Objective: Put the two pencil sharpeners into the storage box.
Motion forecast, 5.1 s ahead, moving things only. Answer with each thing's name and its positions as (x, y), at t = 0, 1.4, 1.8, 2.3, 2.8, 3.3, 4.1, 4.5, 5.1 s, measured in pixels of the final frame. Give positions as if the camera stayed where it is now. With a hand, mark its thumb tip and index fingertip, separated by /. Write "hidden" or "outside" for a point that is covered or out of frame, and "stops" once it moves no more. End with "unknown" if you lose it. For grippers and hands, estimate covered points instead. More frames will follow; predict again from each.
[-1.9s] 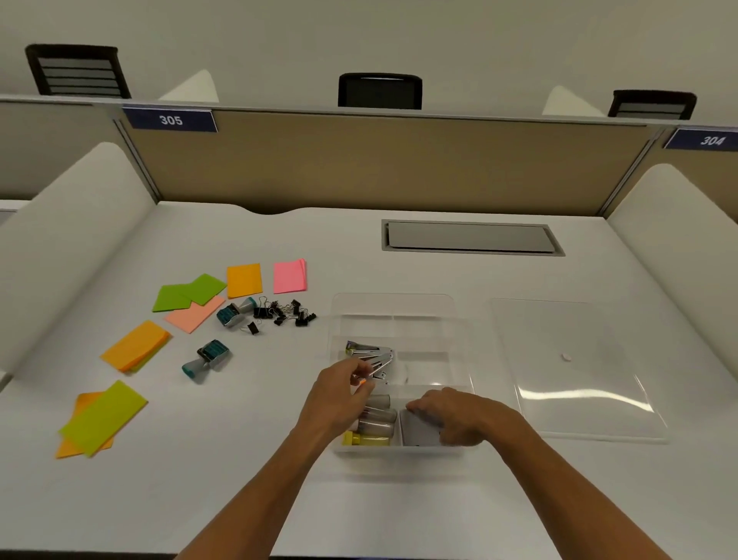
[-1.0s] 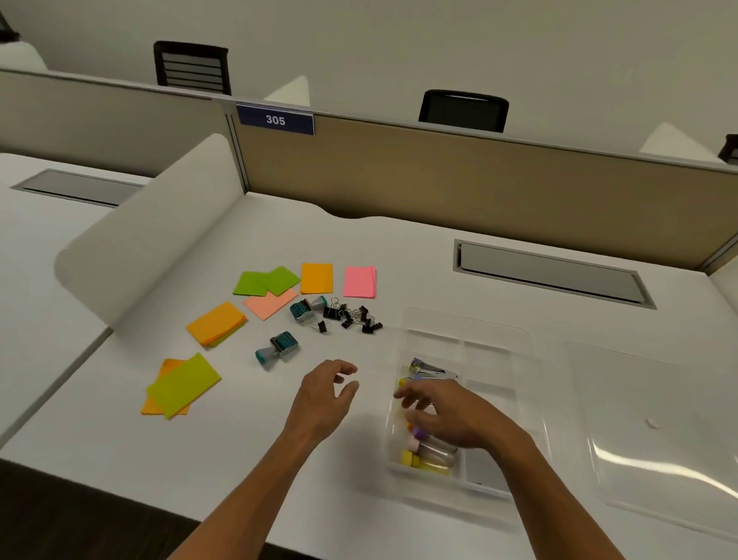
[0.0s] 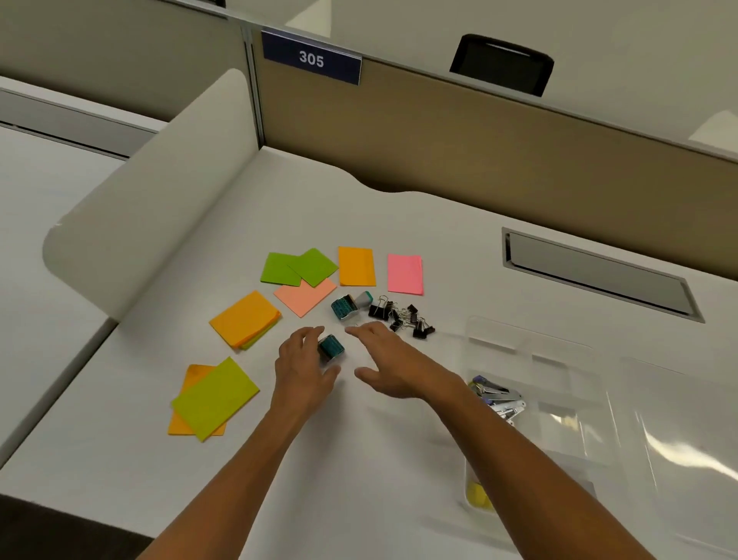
teal and grey sharpener: (330, 348) (321, 364) (370, 379) (475, 405) (496, 415) (525, 412) (575, 422) (550, 421) (552, 422)
teal and grey sharpener: (351, 305) (352, 339) (477, 367) (569, 420) (556, 430) stops
left hand: (340, 364)/(320, 326) (326, 356)/(313, 361) (368, 373)/(358, 370) (469, 403)/(457, 389) (494, 416)/(480, 398) (516, 413)/(505, 392) (548, 428)/(538, 407) (529, 453)/(503, 399) (513, 466)/(491, 398)
right hand: (355, 367)/(347, 324) (355, 353)/(350, 322) (459, 379)/(469, 349) (556, 432)/(559, 401) (544, 438)/(546, 412) (567, 416)/(563, 391) (585, 431)/(577, 411) (566, 432)/(561, 420) (565, 432)/(565, 423)

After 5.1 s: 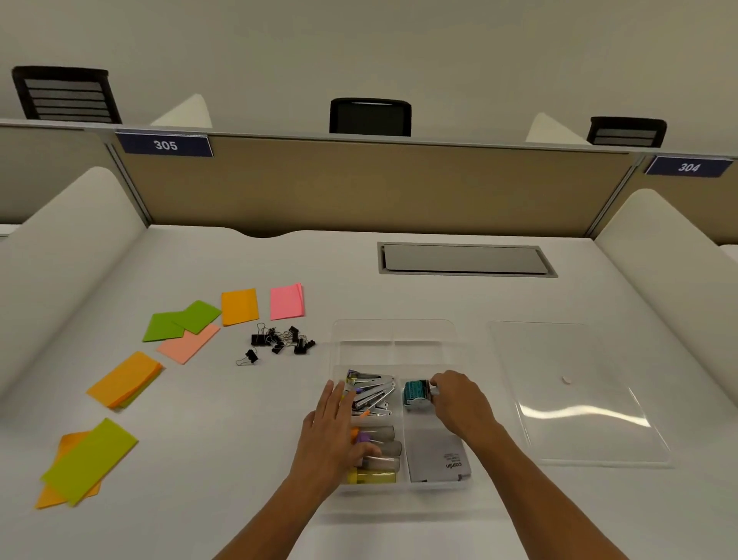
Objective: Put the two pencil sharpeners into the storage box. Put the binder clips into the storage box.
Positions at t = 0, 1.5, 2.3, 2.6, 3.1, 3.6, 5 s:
bunch of black binder clips: (262, 338) (262, 338) (272, 337) (279, 344) (265, 353) (248, 365) (184, 399)
bunch of black binder clips: (303, 345) (303, 345) (289, 339) (290, 348) (287, 354) hidden hidden
left hand: (377, 438)/(353, 384) (270, 365)/(239, 336) (279, 342)/(276, 330) (279, 345)/(271, 341) (272, 349)/(254, 354) (248, 347)/(236, 366) (170, 373)/(180, 379)
right hand: (432, 397)/(434, 389) (292, 357)/(300, 317) (275, 358)/(289, 320) (281, 368)/(295, 344) (279, 356)/(294, 352) (294, 364)/(293, 364) (269, 381)/(272, 378)

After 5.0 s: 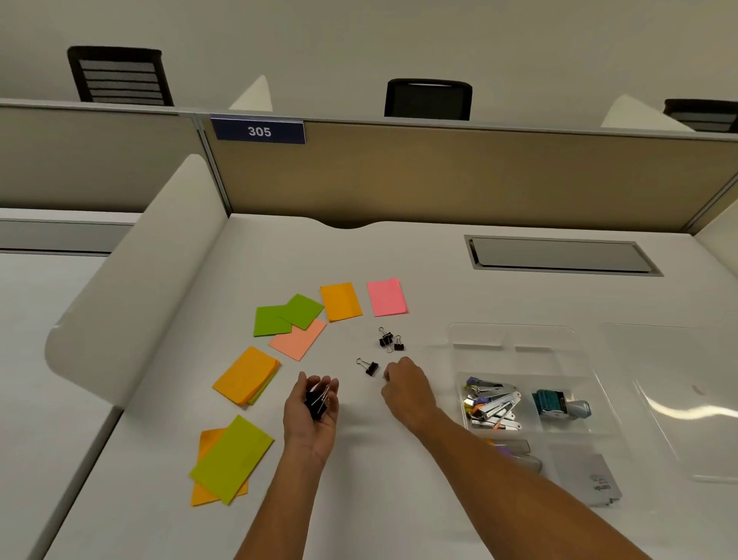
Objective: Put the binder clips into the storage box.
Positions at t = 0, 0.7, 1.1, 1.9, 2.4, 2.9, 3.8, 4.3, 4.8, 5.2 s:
bunch of black binder clips: (316, 400) (378, 380) (456, 345) (469, 353) stops
bunch of black binder clips: hidden (430, 372) (492, 357) (487, 357) (493, 360) stops
small bunch of black binder clips: (391, 341) (391, 341) (391, 341) (391, 341) (391, 341) (391, 341) (391, 341) (384, 340) (383, 350) (389, 363)
left hand: (307, 374)/(321, 381) (381, 364)/(388, 365) (467, 331)/(467, 335) (476, 318)/(476, 327) (460, 314)/(464, 317) (401, 336)/(403, 337) (377, 374)/(367, 355) (366, 373)/(364, 349) (365, 370)/(366, 352) (360, 365)/(368, 360)
right hand: (389, 381)/(389, 378) (420, 369)/(416, 363) (499, 338)/(487, 340) (510, 331)/(498, 337) (516, 329)/(502, 333) (457, 324)/(454, 318) (389, 350)/(398, 325) (374, 347)/(383, 325) (381, 355)/(383, 348) (386, 370)/(387, 361)

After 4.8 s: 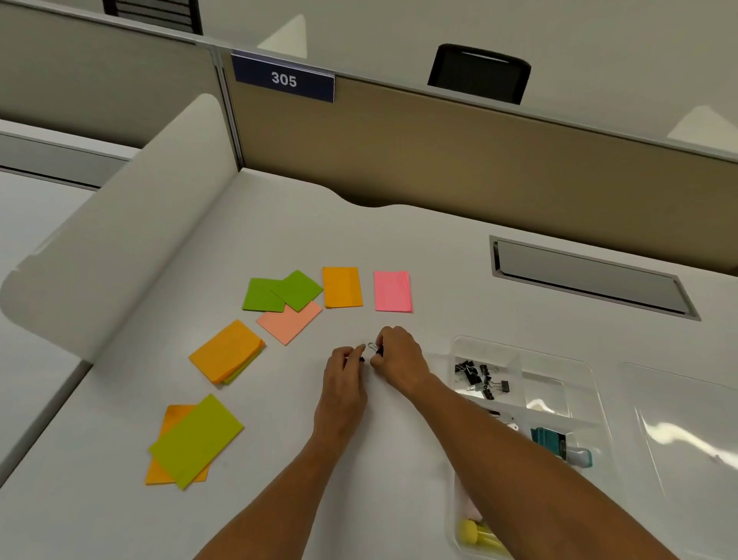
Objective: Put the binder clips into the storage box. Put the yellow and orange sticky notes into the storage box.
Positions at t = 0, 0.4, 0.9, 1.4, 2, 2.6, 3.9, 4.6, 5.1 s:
small bunch of black binder clips: (378, 349) (382, 365) (409, 374) (494, 382) (500, 385) hidden hidden hidden hidden
black binder clip: (361, 359) (358, 362) (372, 369) (473, 359) hidden hidden hidden hidden hidden
yellow-green and orange sticky notes: (195, 441) (195, 441) (195, 441) (195, 441) (195, 441) (195, 441) (202, 427) (198, 439) (184, 446)
left hand: (355, 368)/(360, 349) (350, 364)/(360, 359) (359, 358)/(373, 356) (457, 353)/(468, 344) (473, 382)/(485, 356) (394, 387)/(401, 368) (222, 441)/(155, 416) (218, 455)/(158, 433) (190, 456)/(145, 432)
right hand: (376, 355)/(379, 347) (378, 373)/(380, 362) (406, 374)/(402, 368) (508, 362)/(485, 361) (560, 364)/(516, 363) (461, 360)/(444, 357) (248, 390)/(247, 391) (225, 369)/(248, 333) (234, 372)/(258, 332)

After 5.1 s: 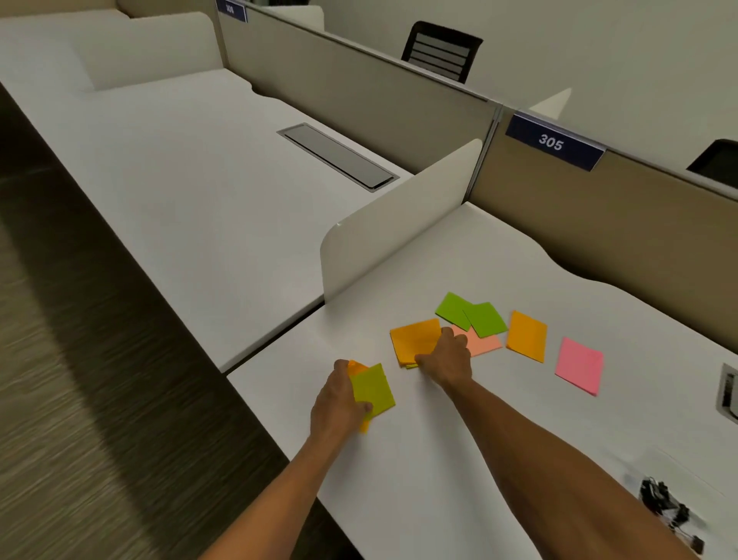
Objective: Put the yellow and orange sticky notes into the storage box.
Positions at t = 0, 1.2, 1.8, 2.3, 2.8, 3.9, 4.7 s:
yellow-green and orange sticky notes: (369, 393) (434, 405) (546, 444) (684, 505) outside outside outside
orange sticky note pad: (416, 342) (510, 372) (627, 445) outside outside outside outside
left hand: (370, 403)/(349, 367) (411, 395)/(415, 393) (529, 450)/(507, 424) (652, 498)/(643, 452) outside outside outside
right hand: (415, 359)/(442, 338) (527, 394)/(518, 389) (655, 481)/(637, 472) outside outside outside outside

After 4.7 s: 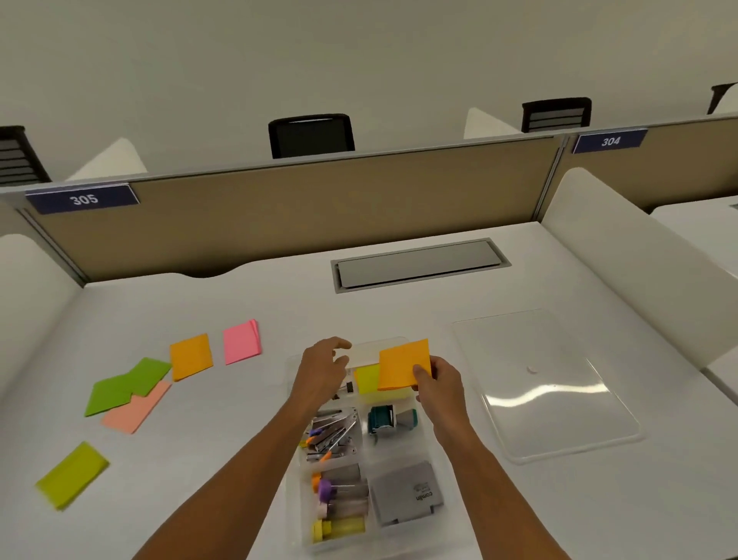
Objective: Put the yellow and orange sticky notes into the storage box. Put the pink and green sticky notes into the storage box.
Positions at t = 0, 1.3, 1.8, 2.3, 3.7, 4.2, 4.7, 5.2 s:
orange sticky note pad: (405, 364) (379, 375) stops
yellow-green sticky note pad: (73, 475) (73, 475) (73, 475) (73, 475) (86, 474) (83, 475) (146, 454) (221, 417)
pink sticky note pad: (242, 342) (242, 342) (242, 342) (242, 342) (226, 346) (230, 356) (295, 322) (380, 337)
left hand: (341, 354)/(349, 343) (166, 444)/(170, 428) (99, 467)/(101, 454) (59, 488)/(43, 473) (100, 485)/(55, 495) (80, 494)/(60, 499) (121, 470)/(132, 465) (201, 427)/(186, 411)
right hand: (419, 366)/(414, 369) (324, 371)/(339, 347) (238, 375)/(250, 347) (207, 374)/(224, 346) (245, 361)/(245, 361) (246, 368)/(258, 350) (312, 334)/(316, 318) (401, 338)/(401, 324)

